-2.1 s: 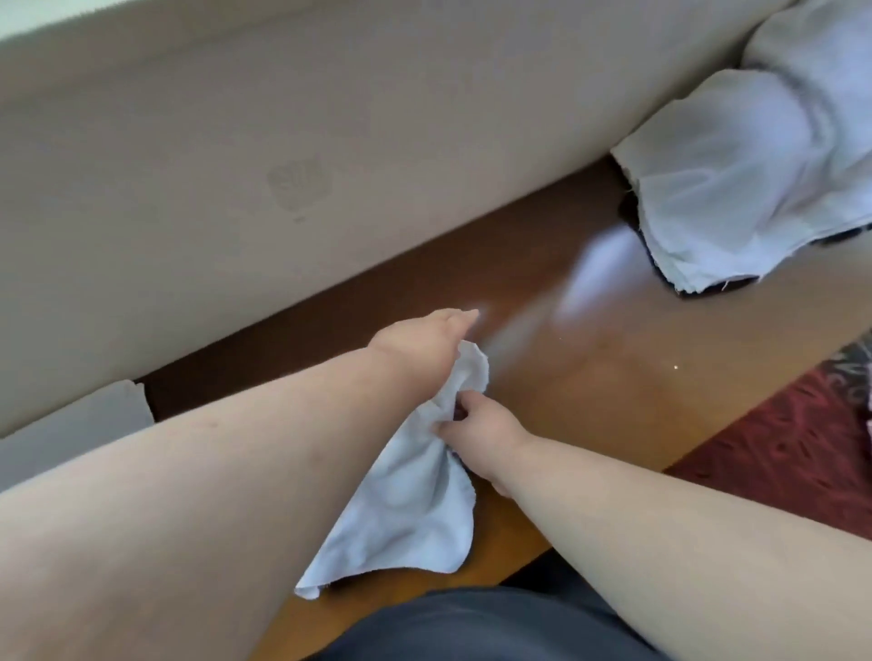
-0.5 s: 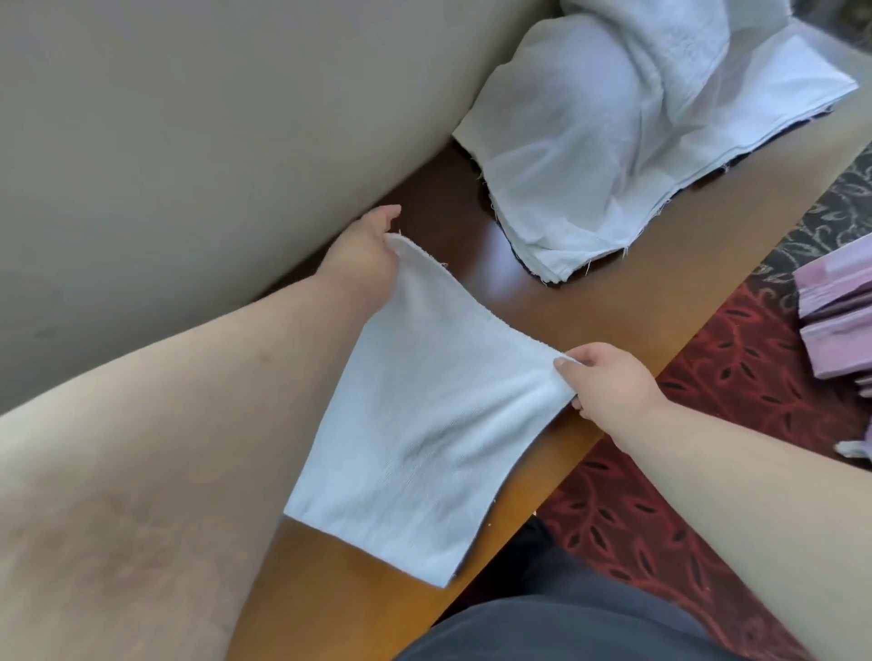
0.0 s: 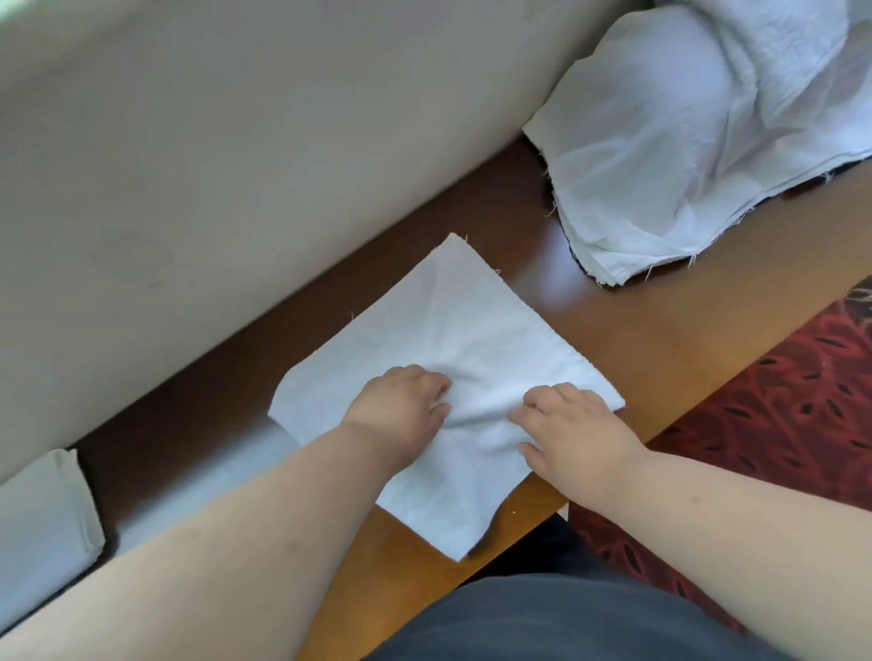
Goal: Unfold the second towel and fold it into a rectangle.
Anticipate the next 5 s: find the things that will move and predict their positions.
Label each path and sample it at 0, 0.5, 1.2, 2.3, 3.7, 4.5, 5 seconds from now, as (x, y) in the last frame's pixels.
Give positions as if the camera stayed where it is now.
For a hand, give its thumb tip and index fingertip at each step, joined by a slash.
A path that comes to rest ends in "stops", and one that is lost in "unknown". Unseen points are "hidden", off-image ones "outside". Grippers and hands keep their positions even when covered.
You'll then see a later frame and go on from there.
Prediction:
smooth white towel: (450, 384) (419, 406) (389, 429) (465, 372) (458, 374) (372, 431) (247, 506)
left hand: (443, 394)/(446, 382) (280, 428)/(264, 384) (263, 383)/(277, 373) (428, 376)/(403, 364) (397, 412)/(413, 413) (227, 419)/(169, 380) (27, 474)/(1, 421)
right hand: (521, 441)/(512, 414) (453, 518)/(481, 520) (452, 521)/(459, 507) (513, 313)/(514, 281) (447, 451)/(457, 451) (433, 508)/(441, 506) (340, 457)/(326, 450)

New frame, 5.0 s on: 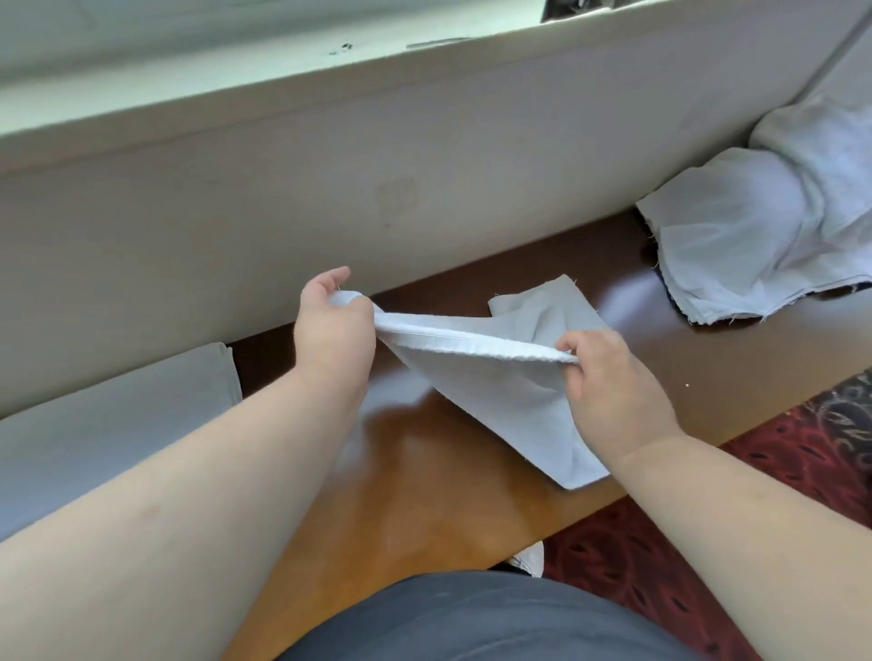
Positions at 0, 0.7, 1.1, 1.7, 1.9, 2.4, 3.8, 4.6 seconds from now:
smooth white towel: (504, 375) (419, 354) (410, 407) (420, 406) (425, 359) (573, 402) (553, 375) (429, 427)
left hand: (354, 311)/(349, 269) (345, 524)/(330, 550) (250, 572)/(252, 604) (418, 428)/(411, 402) (547, 370)/(541, 339) (614, 316)/(595, 282) (586, 243)/(583, 243) (386, 245)/(393, 231)
right hand: (569, 360)/(556, 354) (277, 317)/(252, 309) (212, 427)/(190, 417) (551, 376)/(556, 358) (610, 390)/(619, 368) (633, 408)/(638, 361) (700, 370)/(707, 370) (523, 501)/(524, 494)

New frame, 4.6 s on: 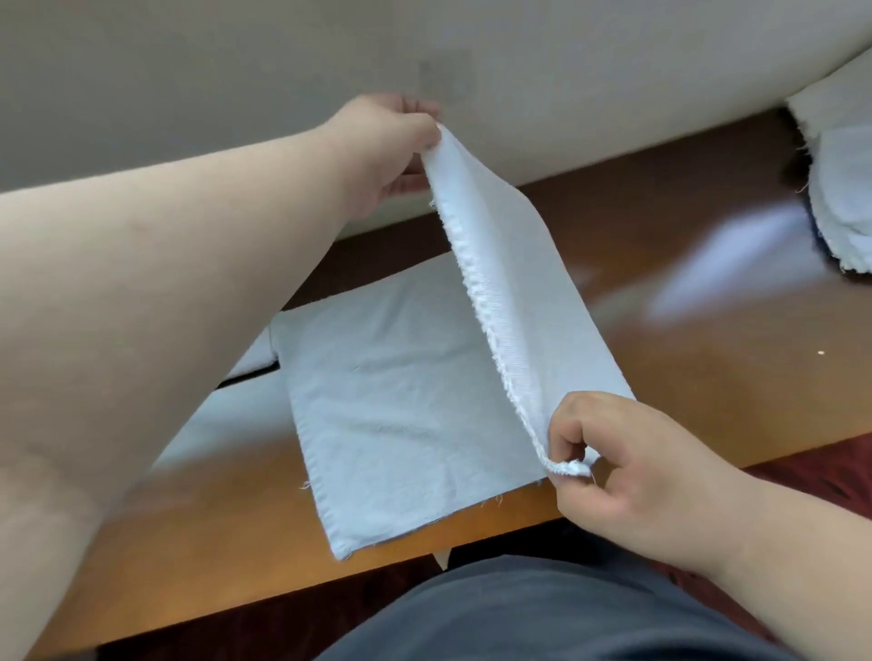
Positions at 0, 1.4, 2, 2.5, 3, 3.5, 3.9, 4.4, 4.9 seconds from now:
smooth white towel: (456, 368) (426, 394) (474, 379) (508, 359) (490, 343) (494, 341) (496, 343) (497, 348) (498, 353)
left hand: (427, 137)/(437, 118) (395, 379)/(348, 339) (449, 309)/(433, 280) (511, 293)/(528, 261) (458, 380)/(427, 338) (438, 291)/(418, 245) (479, 427)/(458, 374) (486, 478)/(470, 415) (426, 515)/(413, 493)
right hand: (565, 474)/(567, 468) (444, 275)/(431, 255) (573, 326)/(578, 283) (618, 367)/(638, 360) (529, 347)/(524, 300) (503, 271)/(514, 221) (550, 392)/(555, 335) (607, 433)/(607, 361) (657, 455)/(649, 417)

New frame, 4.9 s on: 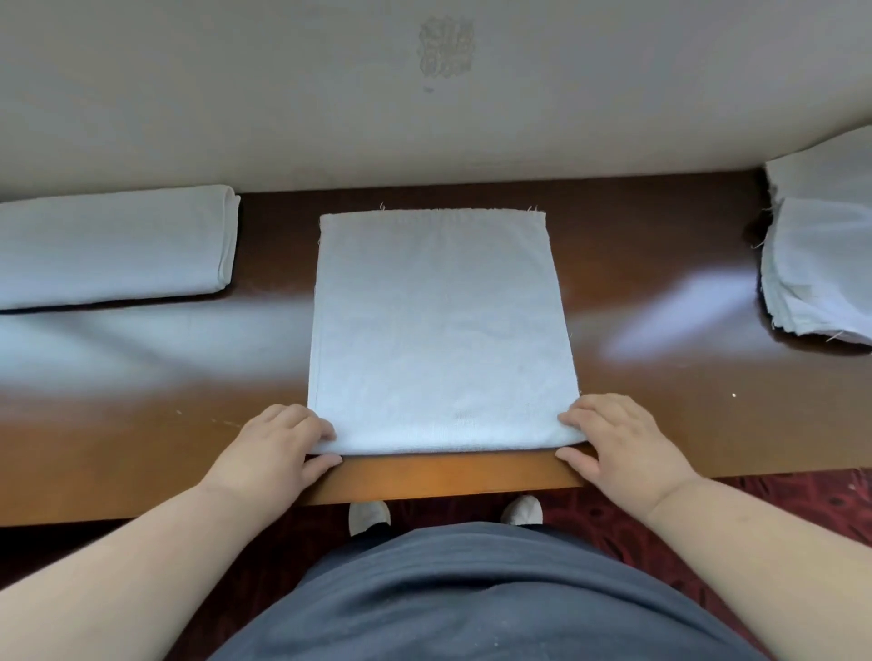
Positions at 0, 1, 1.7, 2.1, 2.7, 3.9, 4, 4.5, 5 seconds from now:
smooth white towel: (439, 327) (445, 289) (443, 298) (442, 288) (455, 296) (272, 267) (225, 262) (136, 234) (160, 252)
left hand: (330, 466)/(323, 443) (310, 225)/(311, 227) (330, 280)/(310, 267) (418, 277)/(421, 240) (335, 261)/(301, 270) (17, 257)/(36, 223) outside outside outside
right hand: (565, 456)/(566, 419) (576, 225)/(576, 224) (549, 290)/(562, 265) (447, 267)/(457, 231) (540, 263)/(590, 255) (361, 219)/(345, 177) (309, 230)/(294, 177) (196, 206)/(197, 160) (224, 229)/(227, 192)

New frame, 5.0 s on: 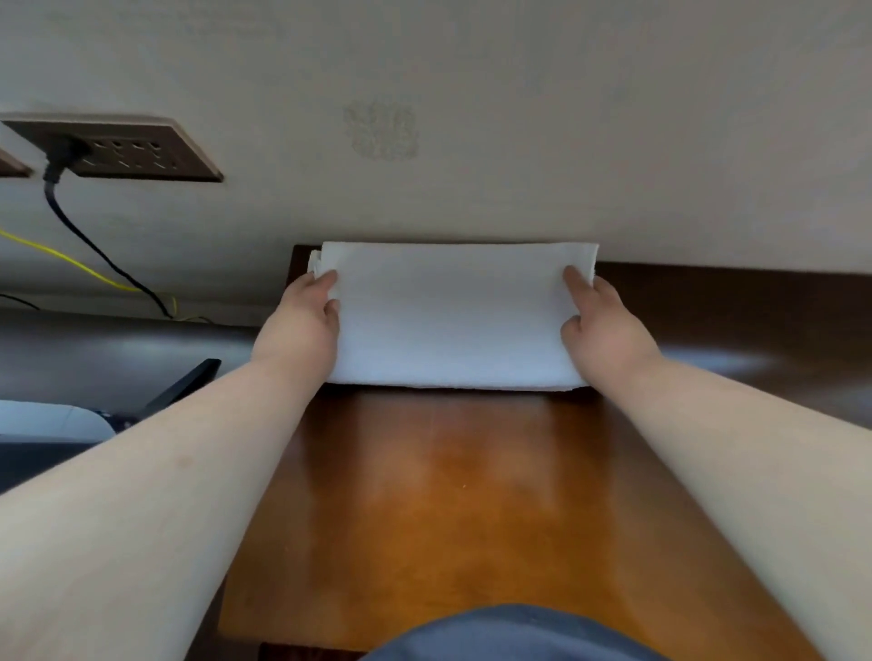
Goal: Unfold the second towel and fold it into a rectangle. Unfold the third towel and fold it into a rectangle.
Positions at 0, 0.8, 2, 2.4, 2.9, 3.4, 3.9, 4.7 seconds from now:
smooth white towel: (454, 315) (453, 317) (483, 317) stops
left hand: (327, 297)/(325, 266) (318, 296)/(313, 293) (563, 336)/(538, 271) outside outside outside outside outside
right hand: (580, 317)/(574, 269) (592, 320)/(585, 311) (693, 338)/(735, 279) outside outside outside outside outside

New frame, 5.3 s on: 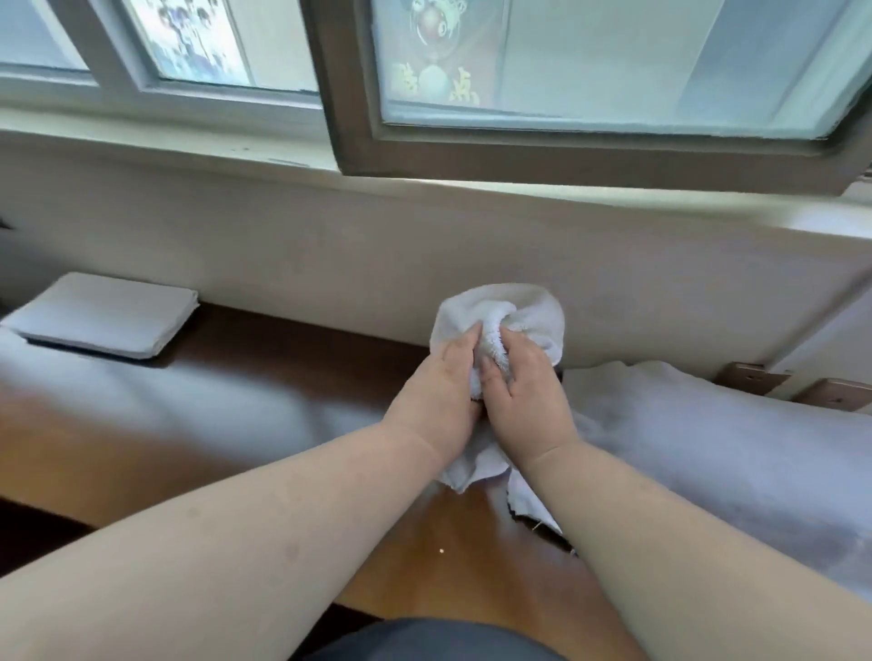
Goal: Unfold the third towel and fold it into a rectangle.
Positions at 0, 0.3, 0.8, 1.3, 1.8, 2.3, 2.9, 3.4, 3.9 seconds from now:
white terry towel: (490, 368) (317, 387) (249, 406) (257, 424) (256, 429) (256, 425) (267, 441) (248, 442) (273, 436)
left hand: (476, 390)/(475, 321) (310, 414)/(306, 342) (228, 407)/(243, 372) (263, 384)/(261, 380) (249, 434)/(281, 399) (212, 393)/(265, 378) (309, 385)/(335, 369) (347, 408)/(350, 409) (375, 351)/(367, 354)
right hand: (482, 357)/(482, 334) (301, 376)/(313, 360) (223, 391)/(234, 376) (304, 408)/(318, 395) (314, 433)/(310, 435) (346, 429)/(349, 419) (350, 457)/(353, 451) (327, 425)/(332, 423) (334, 496)/(327, 498)

